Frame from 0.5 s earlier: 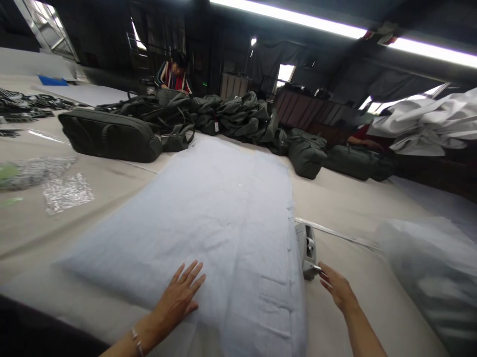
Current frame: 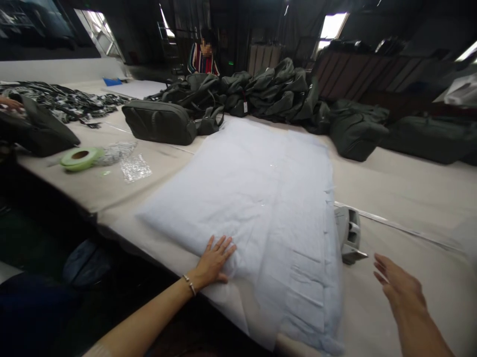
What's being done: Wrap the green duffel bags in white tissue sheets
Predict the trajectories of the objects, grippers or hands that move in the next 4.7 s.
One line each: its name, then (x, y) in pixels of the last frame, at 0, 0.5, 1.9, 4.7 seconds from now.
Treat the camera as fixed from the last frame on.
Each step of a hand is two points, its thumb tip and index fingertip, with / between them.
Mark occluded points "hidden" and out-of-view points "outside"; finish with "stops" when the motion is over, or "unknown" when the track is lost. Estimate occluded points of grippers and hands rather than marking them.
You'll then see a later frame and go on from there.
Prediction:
green duffel bag with white stripes: (159, 123) (159, 123) (159, 123) (141, 144)
white tissue sheet: (250, 218) (250, 219) (238, 217) (198, 131)
left hand: (223, 282)/(234, 248) (223, 293)/(232, 250) (207, 301)/(220, 260) (88, 87)/(91, 92)

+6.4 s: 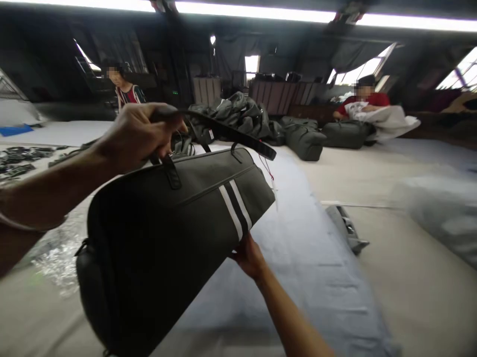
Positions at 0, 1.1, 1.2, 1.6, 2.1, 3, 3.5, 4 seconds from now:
green duffel bag with white stripes: (175, 243) (124, 287) (128, 287) (178, 230) (176, 225) (230, 212) (243, 215) (235, 219)
white tissue sheet: (287, 268) (259, 292) (260, 293) (251, 290) (243, 286) (247, 258) stops
left hand: (184, 122)/(179, 130) (139, 94)/(148, 120) (145, 95)/(152, 120) (156, 69)/(176, 99) (173, 105)/(184, 124) (235, 151)/(231, 155) (245, 163)/(241, 166) (212, 228)/(203, 186)
right hand: (247, 228)/(230, 227) outside/(262, 353) outside/(263, 352) unknown

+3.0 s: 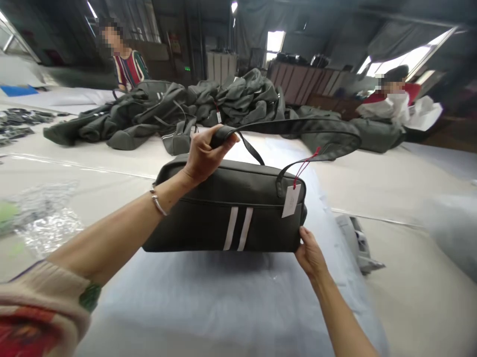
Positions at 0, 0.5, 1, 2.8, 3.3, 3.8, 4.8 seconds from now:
green duffel bag with white stripes: (226, 208) (241, 213) (230, 220) (230, 220) (230, 220) (230, 220) (239, 237)
left hand: (238, 135)/(234, 142) (251, 154)/(245, 157) (197, 234)/(192, 178) (168, 255)/(168, 234) (157, 246)/(162, 229) (161, 239)/(169, 231) (214, 296)/(227, 273)
right hand: (301, 227)/(300, 228) (307, 240)/(307, 238) (316, 266)/(318, 257) unknown

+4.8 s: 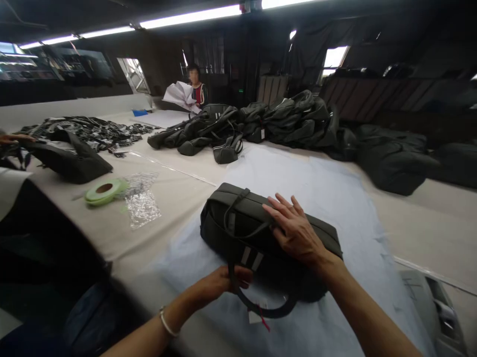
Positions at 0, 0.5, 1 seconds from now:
green duffel bag with white stripes: (267, 243) (259, 239) (239, 248)
left hand: (237, 289)/(250, 274) outside (213, 212)/(214, 217)
right hand: (278, 222)/(265, 203) (272, 335)/(264, 317) (274, 302)/(283, 308)

